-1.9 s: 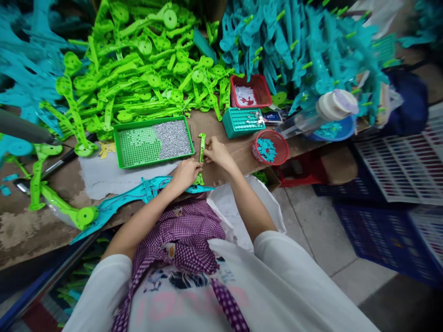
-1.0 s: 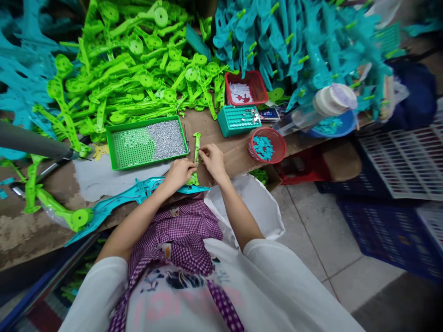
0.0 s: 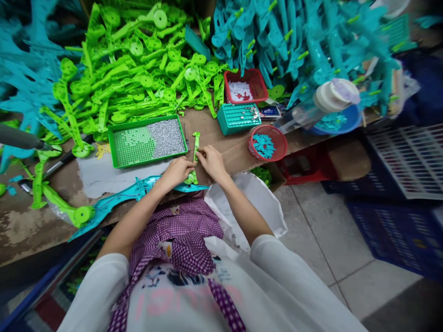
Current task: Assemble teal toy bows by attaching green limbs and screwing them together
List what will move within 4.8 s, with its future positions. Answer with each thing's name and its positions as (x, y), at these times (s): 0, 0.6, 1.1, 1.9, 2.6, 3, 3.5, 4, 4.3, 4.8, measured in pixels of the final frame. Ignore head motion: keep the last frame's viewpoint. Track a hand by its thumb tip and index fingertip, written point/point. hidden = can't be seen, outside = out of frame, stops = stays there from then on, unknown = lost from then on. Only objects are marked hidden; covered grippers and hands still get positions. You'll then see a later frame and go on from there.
left hand: (193, 169)/(197, 169) (189, 172)/(193, 170) (184, 171)/(189, 170) (192, 166)/(191, 168) stops
right hand: (197, 153)/(196, 152) (195, 151)/(197, 153) (194, 160)/(194, 152) (195, 161)/(194, 151) (194, 161)/(195, 150) (193, 162)/(196, 152) (195, 161)/(195, 152) (200, 157)/(194, 152) stops

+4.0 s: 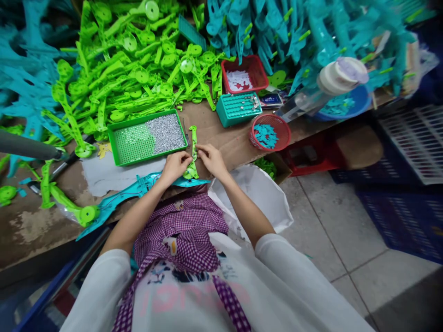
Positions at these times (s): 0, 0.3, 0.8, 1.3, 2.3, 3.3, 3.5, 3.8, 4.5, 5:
left hand: (191, 160)/(192, 161) (191, 160)/(192, 158) (191, 160)/(192, 158) (191, 160)/(193, 160) (189, 177)/(192, 167) (179, 178)/(184, 171) (179, 177)/(184, 171) (183, 173)/(183, 168) (179, 179)/(184, 177) (177, 182)/(181, 183)
right hand: (200, 151)/(194, 146) (201, 152)/(195, 150) (199, 152)/(194, 151) (196, 152)/(194, 153) (191, 157)/(193, 156) (194, 156)/(194, 149) (192, 164)/(188, 158) (190, 165)/(190, 166) stops

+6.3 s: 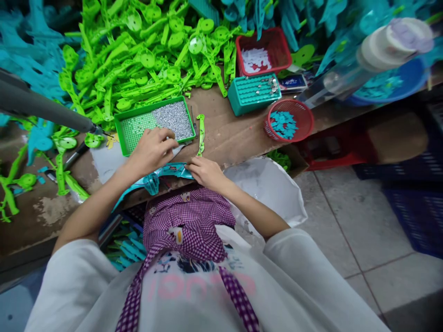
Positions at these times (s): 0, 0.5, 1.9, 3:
left hand: (176, 154)/(180, 150) (178, 164)/(177, 167) (171, 163)/(178, 170) (186, 174)/(192, 161)
right hand: (189, 170)/(186, 169) (190, 171)/(186, 170) (189, 172)/(184, 170) (209, 133)/(205, 133)

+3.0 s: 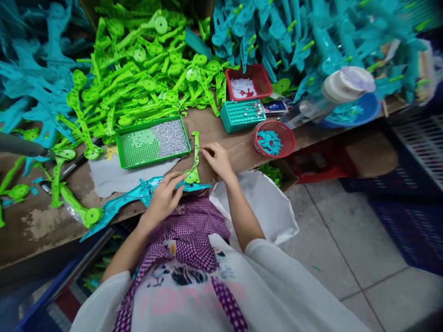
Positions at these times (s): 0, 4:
left hand: (183, 187)/(188, 175) (56, 105)/(57, 107)
right hand: (205, 149)/(201, 148) (198, 155)/(205, 158)

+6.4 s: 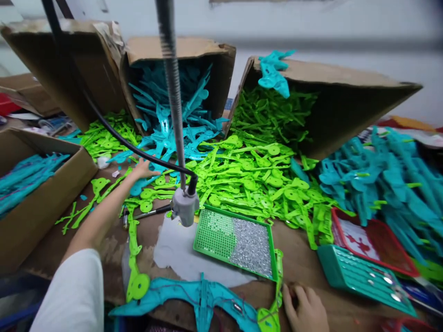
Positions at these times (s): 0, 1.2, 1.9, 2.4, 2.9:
left hand: (160, 172)/(153, 155) (137, 193)/(140, 186) (109, 259)/(114, 251) (122, 253)/(122, 237) (123, 251)/(124, 235)
right hand: (280, 288)/(284, 291) (285, 289)/(285, 297) (294, 295)/(286, 295) (287, 303)/(287, 282) (289, 307)/(286, 284)

